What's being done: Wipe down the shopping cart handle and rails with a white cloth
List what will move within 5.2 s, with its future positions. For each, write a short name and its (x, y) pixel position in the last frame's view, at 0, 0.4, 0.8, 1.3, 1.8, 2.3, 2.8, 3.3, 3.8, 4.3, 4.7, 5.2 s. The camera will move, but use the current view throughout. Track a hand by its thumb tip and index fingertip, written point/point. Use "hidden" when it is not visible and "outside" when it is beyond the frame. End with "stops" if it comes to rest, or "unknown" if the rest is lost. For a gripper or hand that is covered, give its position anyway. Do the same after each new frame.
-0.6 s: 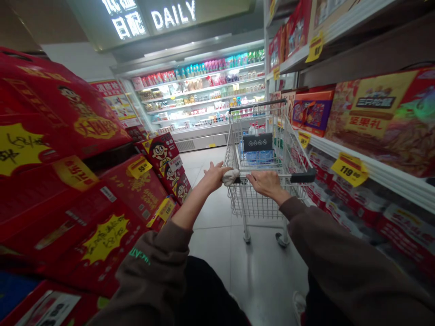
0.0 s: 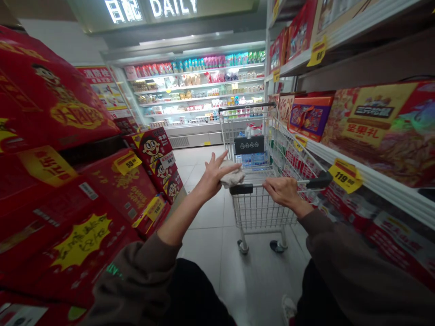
wire shopping cart: (260, 170) (256, 171) (253, 167) (241, 166) (235, 161) (236, 159) (240, 159) (239, 157) (236, 156) (237, 157) stops
white cloth: (232, 176) (238, 185) (253, 188) (247, 182) (248, 185) (251, 181) (270, 197) (251, 186) (254, 192) (277, 215) (256, 169) (260, 167)
left hand: (221, 179)/(239, 167) (237, 191)/(247, 178) (244, 195)/(257, 181) (244, 187)/(249, 176) (247, 189)/(248, 174) (252, 183)/(249, 171) (269, 196)/(265, 185) (252, 192)/(249, 178) (258, 194)/(252, 184) (280, 216)/(278, 204) (254, 174)/(256, 163) (257, 173)/(257, 168)
right hand: (262, 183)/(269, 189) (272, 184)/(278, 193) (275, 180)/(269, 188) (274, 186)/(262, 194) (274, 185)/(266, 194) (283, 180)/(279, 190) (290, 178)/(287, 190) (288, 178)/(292, 191) (291, 178)/(294, 191) (294, 178)/(300, 190) (297, 177)/(301, 189) (301, 177)/(303, 189)

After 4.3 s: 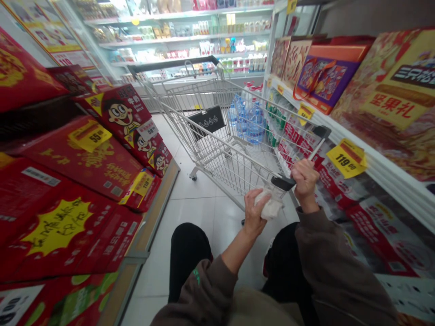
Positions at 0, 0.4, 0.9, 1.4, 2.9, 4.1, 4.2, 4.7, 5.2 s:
wire shopping cart: (226, 138) (228, 139) (225, 140) (221, 141) (213, 140) (221, 140) (222, 140) (224, 140) (228, 140)
white cloth: (268, 205) (249, 156) (255, 152) (274, 160) (279, 185) (275, 203) (286, 208) (290, 216) (260, 207)
left hand: (270, 205)/(270, 194) (246, 161)/(250, 149) (249, 159)/(251, 154) (263, 167)/(267, 158) (285, 194)/(293, 193) (284, 211)/(290, 210) (287, 211)/(295, 210) (289, 218)/(295, 217) (265, 206)/(268, 206)
right hand: (294, 169)/(297, 182) (297, 168)/(298, 181) (301, 167)/(300, 180) (308, 160)/(303, 174) (316, 147)/(303, 168) (310, 163)/(301, 171) (311, 163)/(301, 171) (314, 162)/(302, 171) (315, 161)/(301, 171)

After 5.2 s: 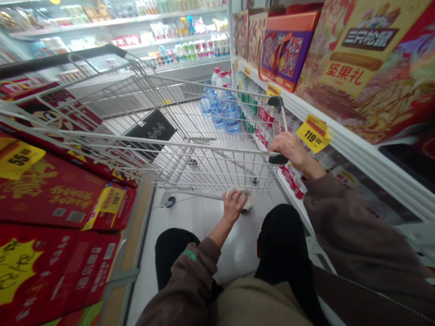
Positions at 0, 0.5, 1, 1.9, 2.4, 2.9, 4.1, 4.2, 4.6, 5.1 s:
wire shopping cart: (185, 138) (179, 139) (179, 142) (181, 140) (180, 142) (181, 140) (168, 149) (167, 148) (169, 149) (175, 149)
white cloth: (241, 199) (230, 195) (245, 185) (232, 172) (197, 164) (206, 172) (266, 164) (265, 156) (200, 150) (212, 151)
left hand: (246, 198)/(248, 197) (231, 192)/(232, 189) (244, 183)/(247, 180) (233, 173)/(237, 171) (200, 167)/(201, 159) (206, 170)/(209, 166) (270, 169)/(278, 166) (266, 164)/(275, 158) (209, 155)/(209, 143) (207, 157)/(212, 146)
right hand: (279, 146)/(271, 157) (280, 146)/(272, 157) (280, 145)/(273, 158) (256, 147)/(265, 155) (259, 147)/(267, 154) (263, 147)/(271, 153) (283, 155)/(267, 149) (292, 154)/(268, 148) (284, 149)/(270, 152) (287, 143)/(275, 149)

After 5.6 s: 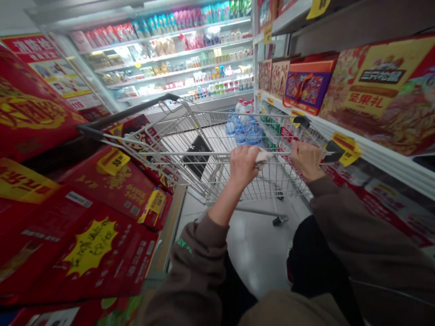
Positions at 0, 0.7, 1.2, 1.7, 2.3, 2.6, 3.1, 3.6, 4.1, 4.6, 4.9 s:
white cloth: (258, 157) (181, 157) (204, 171) (219, 171) (198, 172) (183, 177) (178, 175) (181, 177) (190, 168) (189, 163) (213, 183)
left hand: (251, 161)/(254, 154) (184, 160)/(185, 152) (204, 173)/(205, 164) (214, 175)/(217, 166) (196, 172)/(196, 166) (183, 180)/(185, 175) (179, 177)/(177, 171) (183, 178)/(181, 172) (193, 174)/(190, 166) (194, 168)/(187, 160) (213, 183)/(211, 175)
right hand: (291, 144)/(292, 153) (275, 147)/(278, 157) (242, 158)/(235, 154) (241, 157)/(237, 154) (243, 160)/(239, 156) (246, 161)/(243, 156) (247, 162)/(245, 156) (248, 162)/(246, 156) (249, 162)/(248, 156) stops

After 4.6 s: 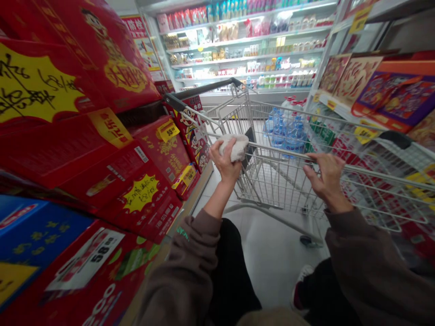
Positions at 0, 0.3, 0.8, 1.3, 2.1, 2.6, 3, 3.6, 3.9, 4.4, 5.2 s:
white cloth: (235, 148) (251, 175) (264, 179) (269, 194) (256, 164) (242, 166) (241, 181) (238, 179) (243, 184) (244, 192) (243, 187)
left hand: (238, 154)/(235, 144) (251, 175)/(251, 166) (263, 181)/(267, 176) (269, 193)/(274, 187) (258, 172)/(256, 163) (244, 170)/(241, 162) (240, 182)/(242, 175) (236, 182)/(236, 173) (241, 188)/(242, 179) (243, 197)/(243, 187) (244, 198)/(243, 187)
right hand: (304, 167)/(304, 159) (304, 167)/(304, 158) (306, 167)/(303, 157) (308, 168)/(305, 156) (290, 161)/(285, 145) (271, 159)/(268, 144) (262, 159)/(259, 144) (261, 160)/(260, 144) (263, 161)/(262, 145) stops

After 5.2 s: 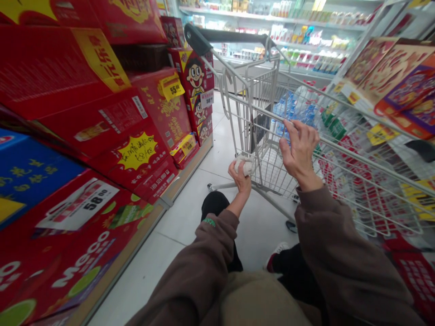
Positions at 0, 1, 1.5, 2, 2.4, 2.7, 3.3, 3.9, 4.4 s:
wire shopping cart: (292, 131) (289, 136) (292, 143) (293, 145) (302, 140) (305, 141) stops
white cloth: (244, 167) (254, 189) (265, 189) (267, 190) (276, 155) (276, 151) (293, 153) (285, 178) (282, 189)
left hand: (244, 177)/(244, 167) (253, 188)/(257, 183) (263, 187)/(269, 182) (266, 189)/(271, 185) (277, 161)/(279, 154) (280, 157)/(280, 148) (293, 161)/(295, 151) (288, 180)/(292, 177) (287, 191)/(292, 190)
right hand: (280, 142)/(282, 123) (265, 182)/(263, 168) (282, 184)/(279, 168) (283, 185)/(281, 170) (290, 175)/(290, 157) (297, 173)/(298, 154) (310, 175)/(310, 154) (310, 181)/(311, 162) (309, 187)/(310, 171)

